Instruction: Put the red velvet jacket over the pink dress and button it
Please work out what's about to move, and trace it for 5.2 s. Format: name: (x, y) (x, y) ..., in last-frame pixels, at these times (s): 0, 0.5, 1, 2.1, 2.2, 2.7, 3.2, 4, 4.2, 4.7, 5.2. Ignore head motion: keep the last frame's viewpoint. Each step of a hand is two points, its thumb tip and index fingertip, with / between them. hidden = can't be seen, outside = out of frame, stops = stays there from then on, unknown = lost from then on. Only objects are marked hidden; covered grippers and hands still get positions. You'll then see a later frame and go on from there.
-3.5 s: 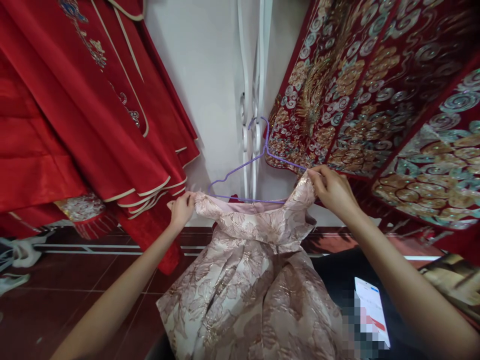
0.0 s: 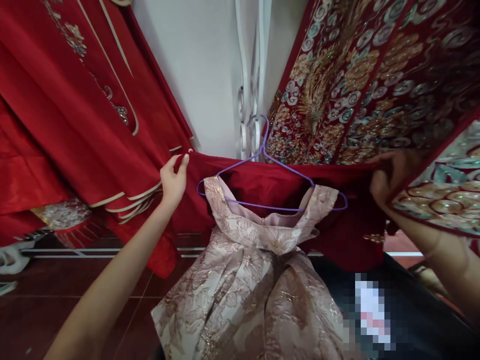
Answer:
red velvet jacket: (266, 188) (262, 193) (255, 199) (245, 196) (245, 196) (248, 201) (254, 206) (257, 206) (257, 208) (256, 208) (252, 203)
left hand: (189, 159)/(191, 158) (223, 193)/(217, 190) (254, 218)/(250, 218) (251, 210)/(252, 208) (255, 213)/(255, 210) (255, 217)/(252, 210) (256, 219)/(259, 213) (265, 217)/(262, 218) (264, 218)/(261, 218) (263, 216)/(262, 217) (254, 209)/(250, 204)

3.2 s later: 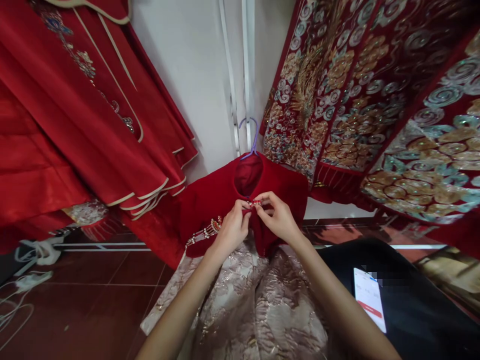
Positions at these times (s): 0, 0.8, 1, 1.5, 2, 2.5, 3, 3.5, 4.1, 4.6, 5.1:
red velvet jacket: (246, 202) (248, 201) (248, 203) (248, 203) (247, 199) (247, 198) (251, 206) (248, 203) (248, 212) (248, 205) (250, 205)
left hand: (249, 213)/(251, 208) (256, 212)/(254, 213) (256, 212)/(253, 213) (256, 211)/(254, 212) (248, 205)/(245, 200) (244, 225)/(244, 207) (240, 237)/(244, 222) (271, 228)/(272, 213) unknown
right hand: (256, 207)/(256, 202) (259, 206)/(256, 203) (257, 207)/(255, 202) (258, 206)/(256, 195) (258, 217)/(265, 200) (270, 225)/(269, 223) (289, 236)/(290, 204) (309, 215)/(307, 211) (230, 240)/(234, 231) (232, 215)/(235, 213) (235, 223)/(232, 215)

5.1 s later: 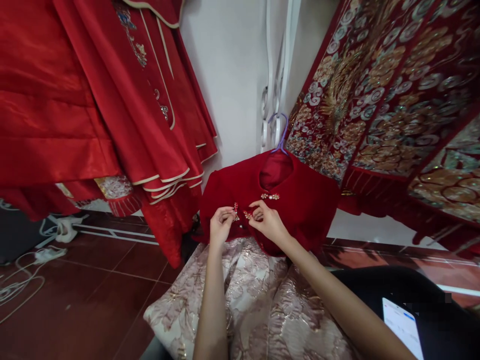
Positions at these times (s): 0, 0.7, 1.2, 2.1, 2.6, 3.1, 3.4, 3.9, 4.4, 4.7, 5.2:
left hand: (235, 214)/(232, 210) (241, 218)/(236, 211) (244, 215)/(241, 207) (241, 215)/(241, 212) (237, 215)/(237, 212) (233, 230)/(240, 227) (237, 231)/(244, 226) (239, 237)/(243, 229) (239, 234)/(241, 232) (237, 236)/(243, 229) (240, 237)/(243, 235)
right hand: (251, 220)/(249, 211) (246, 215)/(244, 213) (246, 213)/(246, 211) (247, 213)/(246, 212) (252, 213)/(249, 211) (261, 246)/(258, 241) (258, 251)/(260, 247) (273, 229)/(280, 229) (270, 231)/(276, 230) (253, 227)/(259, 225) (249, 231)/(250, 228)

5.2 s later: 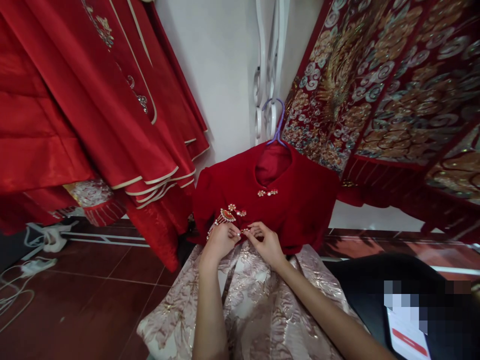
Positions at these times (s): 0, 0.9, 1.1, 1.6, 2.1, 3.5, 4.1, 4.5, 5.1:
left hand: (238, 238)/(241, 236) (237, 236)/(242, 238) (233, 239)/(238, 236) (236, 242)/(239, 236) (244, 238)/(240, 238) (251, 225)/(250, 224) (243, 213)/(242, 214) (264, 204)/(264, 202) (276, 197)/(277, 197)
right hand: (247, 231)/(248, 229) (246, 234)/(245, 233) (250, 235)/(248, 230) (251, 241)/(250, 234) (251, 243)/(248, 235) (274, 246)/(276, 238) (274, 259)/(276, 249) (288, 270)/(286, 261) (290, 270)/(283, 258)

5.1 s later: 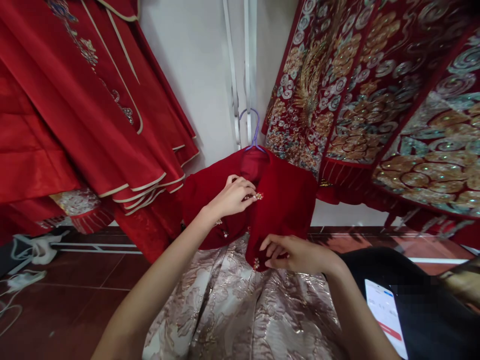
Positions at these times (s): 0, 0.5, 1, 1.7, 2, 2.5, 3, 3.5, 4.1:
pink brocade dress: (244, 305) (244, 305) (244, 305) (244, 305) (244, 305) (244, 305) (240, 285) (241, 282) (240, 287)
red velvet jacket: (251, 205) (249, 201) (251, 178) (250, 175) (248, 175) (250, 184) (197, 227) stops
left hand: (256, 199)/(258, 199) (256, 192)/(259, 192) (222, 186)/(215, 197) (205, 198)/(206, 195) (192, 190)/(200, 180) (189, 190)/(193, 187) (191, 181)/(192, 168) (201, 179)/(203, 176) (222, 216)/(221, 213)
right hand: (268, 266)/(262, 256) (258, 205)/(259, 184) (279, 190)/(288, 178) (292, 177)/(295, 163) (287, 179)/(293, 166) (286, 186)/(289, 179) (299, 175)/(298, 173) (303, 175)/(303, 175) (329, 195)/(328, 198)

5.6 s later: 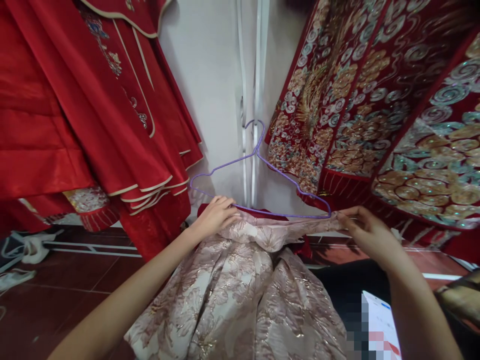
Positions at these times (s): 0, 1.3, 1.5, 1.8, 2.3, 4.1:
pink brocade dress: (241, 288) (241, 277) (241, 281) (241, 284) (245, 284) (242, 274)
red velvet jacket: (263, 214) (263, 214) (263, 214) (263, 214) (263, 214) (261, 189)
left hand: (240, 219)/(237, 217) (192, 185)/(193, 185) (186, 191)/(188, 192) (189, 186)/(193, 187) (227, 178)/(228, 172) (191, 158)/(190, 157)
right hand: (338, 215)/(340, 218) (299, 177)/(296, 174) (298, 177)/(295, 174) (298, 176)/(295, 174) (301, 177)/(298, 178) (323, 172)/(319, 175)

